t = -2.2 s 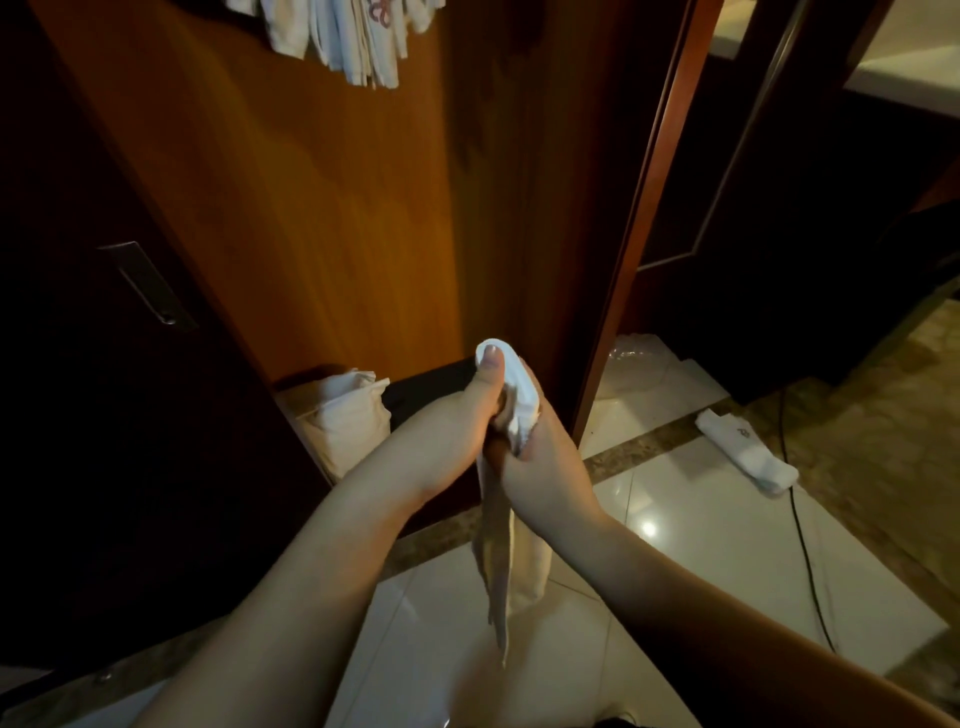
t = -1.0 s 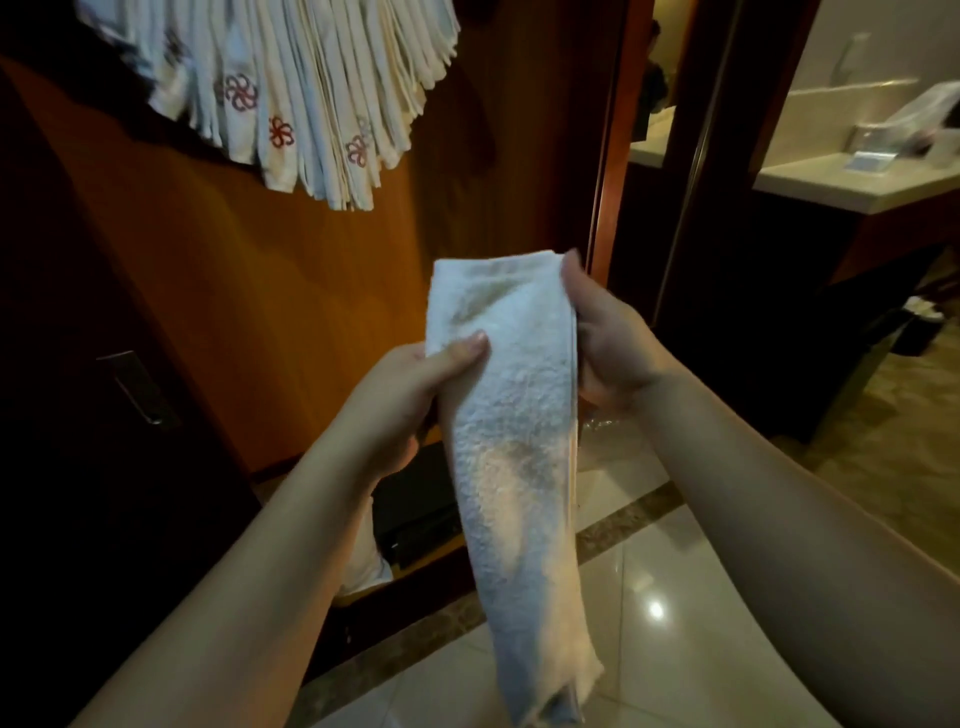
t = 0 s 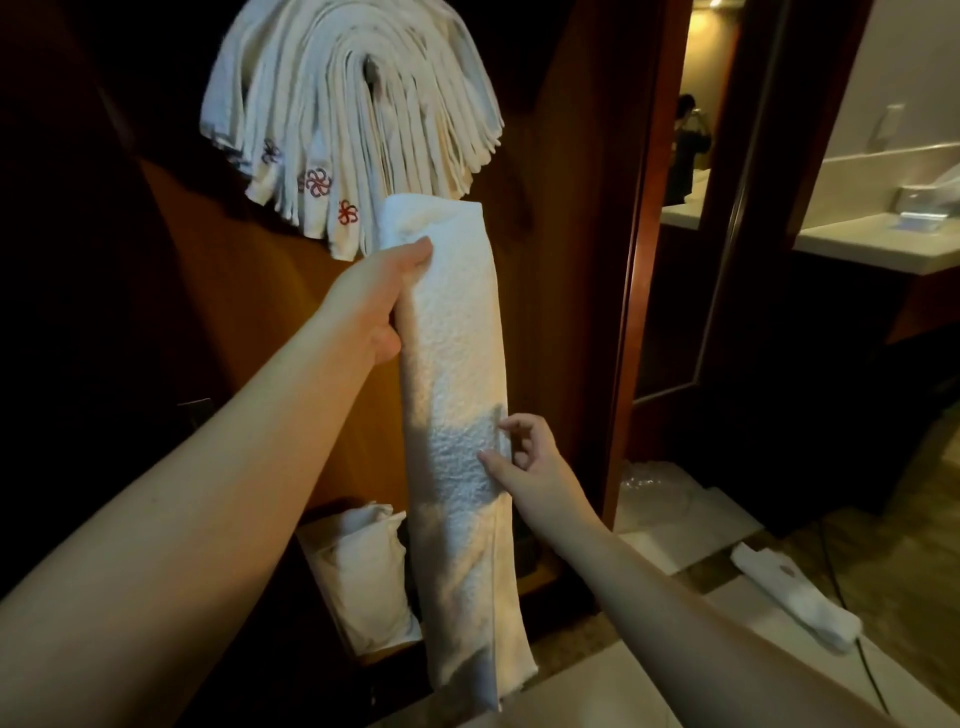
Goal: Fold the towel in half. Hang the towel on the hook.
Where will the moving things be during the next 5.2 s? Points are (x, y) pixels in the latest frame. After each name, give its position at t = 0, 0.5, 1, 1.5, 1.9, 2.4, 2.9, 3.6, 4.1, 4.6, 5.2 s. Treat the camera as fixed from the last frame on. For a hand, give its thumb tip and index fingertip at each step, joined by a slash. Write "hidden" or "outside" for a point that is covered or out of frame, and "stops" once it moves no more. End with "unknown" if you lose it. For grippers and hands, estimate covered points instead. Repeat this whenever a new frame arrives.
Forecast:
white towel with red flower: (454, 443) (450, 432) (459, 427) (465, 454) (482, 482) (531, 427) (513, 359) (507, 370) (517, 358) (539, 353) (568, 368)
left hand: (438, 252)/(430, 260) (442, 243)/(432, 251) (416, 220)/(419, 227) (428, 246)/(422, 258) (438, 277)/(423, 289) (472, 360)/(474, 356) (523, 423)/(498, 385) (546, 463)/(521, 430) (512, 435)/(496, 425) (457, 437)/(464, 420) (420, 474)/(420, 457)
right hand: (476, 451)/(496, 423) (471, 440)/(476, 440) (495, 404)/(503, 406) (474, 462)/(461, 484) (505, 508)/(469, 516) (557, 343)/(521, 362) (555, 310)/(519, 321) (529, 310)/(511, 331) (516, 303)/(509, 340) (551, 315)/(548, 340) (625, 306)/(617, 317)

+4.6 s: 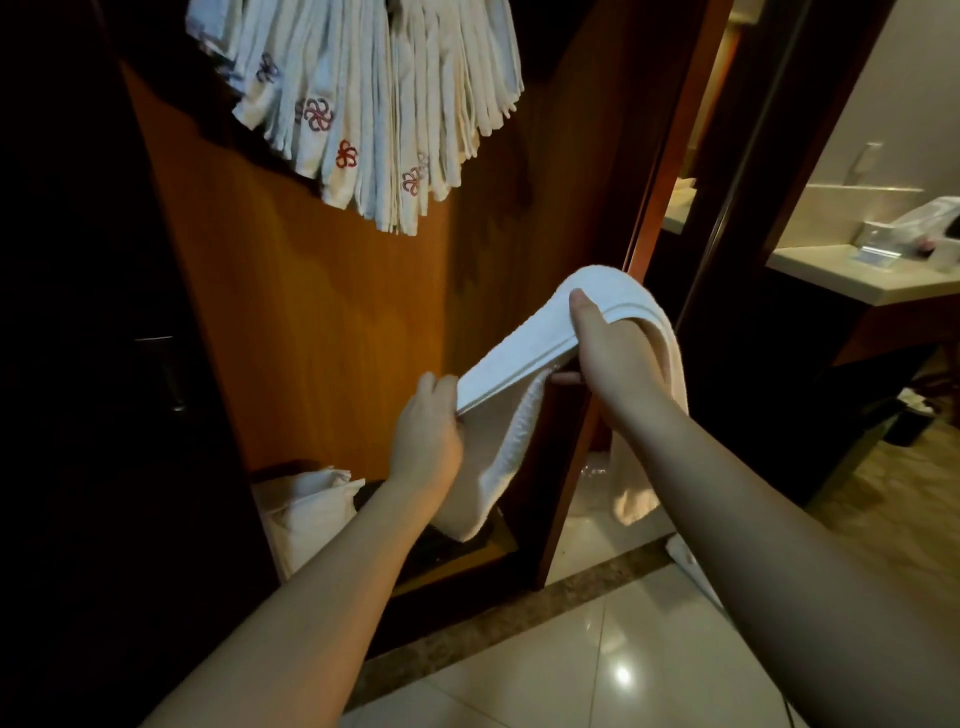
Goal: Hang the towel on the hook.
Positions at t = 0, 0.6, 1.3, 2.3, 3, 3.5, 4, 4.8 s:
white towel with red flower: (552, 330) (576, 350) (559, 335) (530, 335) (506, 305) (455, 194) (464, 111) outside
left hand: (453, 407)/(461, 390) (404, 442)/(406, 424) (340, 389)/(349, 374) (408, 500)/(414, 472) (437, 496)/(441, 490) (445, 276)/(500, 279) (362, 134)/(398, 128) outside
right hand: (577, 291)/(564, 317) (645, 293)/(634, 303) (671, 283)/(651, 286) (626, 297)/(600, 295) (601, 250)/(564, 254) (530, 136)/(492, 159) (515, 84)/(508, 96) unknown

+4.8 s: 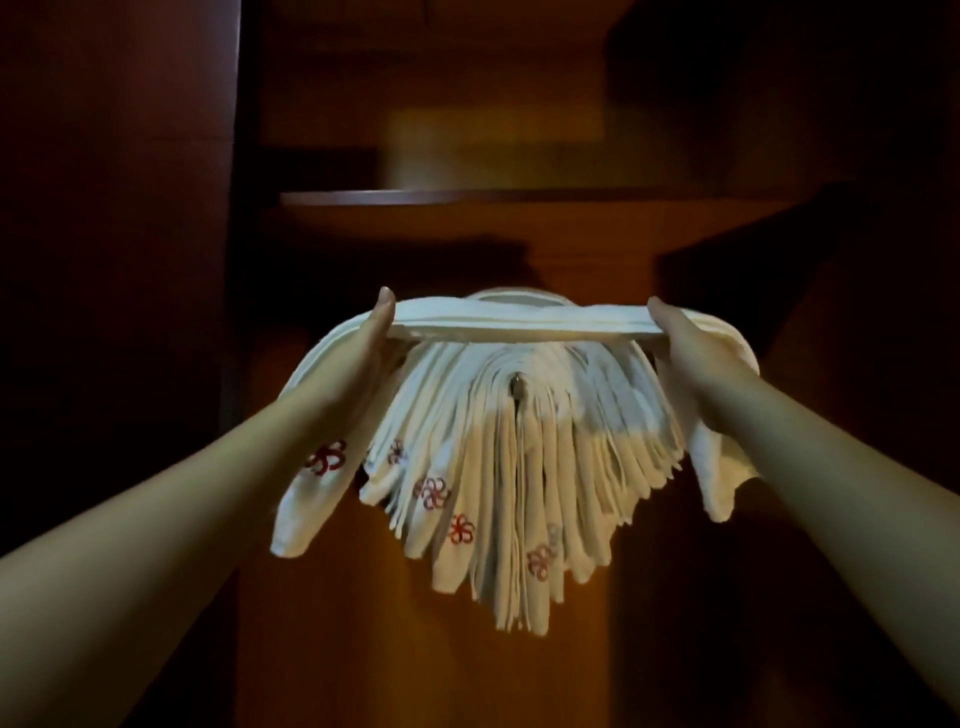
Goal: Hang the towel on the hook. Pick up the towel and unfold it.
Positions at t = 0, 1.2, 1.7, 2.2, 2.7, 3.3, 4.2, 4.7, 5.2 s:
white towel with red flower: (518, 318) hidden hidden (512, 277) hidden hidden hidden hidden hidden

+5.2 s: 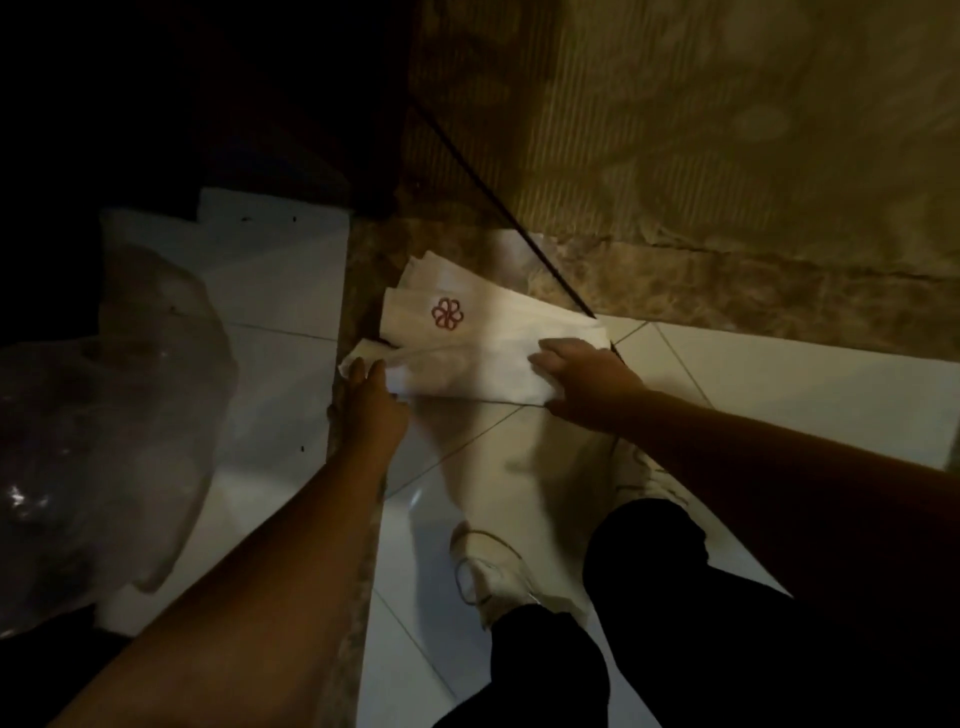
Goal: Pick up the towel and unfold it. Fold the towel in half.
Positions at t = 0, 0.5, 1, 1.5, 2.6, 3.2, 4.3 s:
white towel with red flower: (473, 342) (482, 356) (549, 442) hidden hidden hidden hidden
left hand: (397, 397)/(380, 364) (421, 390)/(416, 378) (462, 460)/(487, 451) unknown
right hand: (546, 405)/(532, 353) (560, 389)/(573, 382) (673, 523)/(666, 482) unknown

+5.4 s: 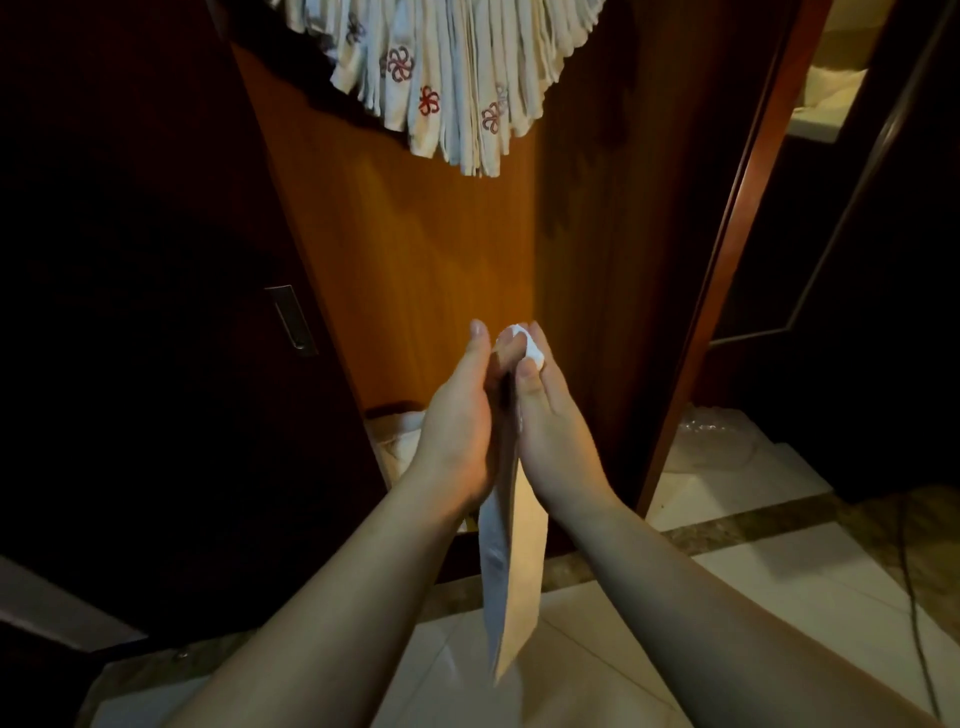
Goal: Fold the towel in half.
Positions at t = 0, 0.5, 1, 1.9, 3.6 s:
white towel with red flower: (513, 518) (532, 489) (555, 477) (519, 442) (496, 446)
left hand: (487, 330)/(536, 339) (494, 309)/(569, 345) (500, 418)/(492, 402) (454, 337)/(461, 308) (419, 341)/(444, 346)
right hand: (521, 360)/(523, 319) (536, 351)/(542, 309) (590, 307)/(559, 290) (622, 333)/(619, 362) (598, 304)/(554, 304)

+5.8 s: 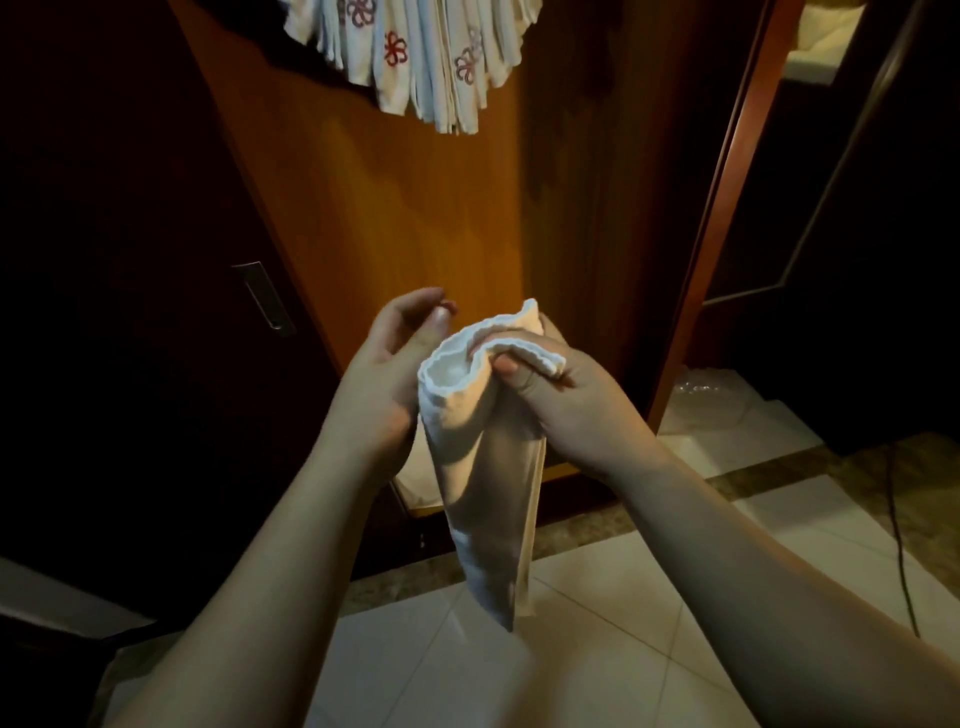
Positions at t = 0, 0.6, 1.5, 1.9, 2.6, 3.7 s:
white towel with red flower: (486, 458) (531, 472) (485, 466) (503, 415) (493, 362) (533, 378)
left hand: (452, 306)/(450, 288) (460, 361)/(442, 363) (430, 319)/(425, 305) (471, 319)/(484, 307) (470, 149)/(466, 158) (412, 196)/(442, 234)
right hand: (485, 352)/(461, 342) (522, 337)/(499, 332) (501, 316)/(489, 312) (486, 193)/(472, 200) (494, 334)/(465, 370) (564, 273)/(491, 268)

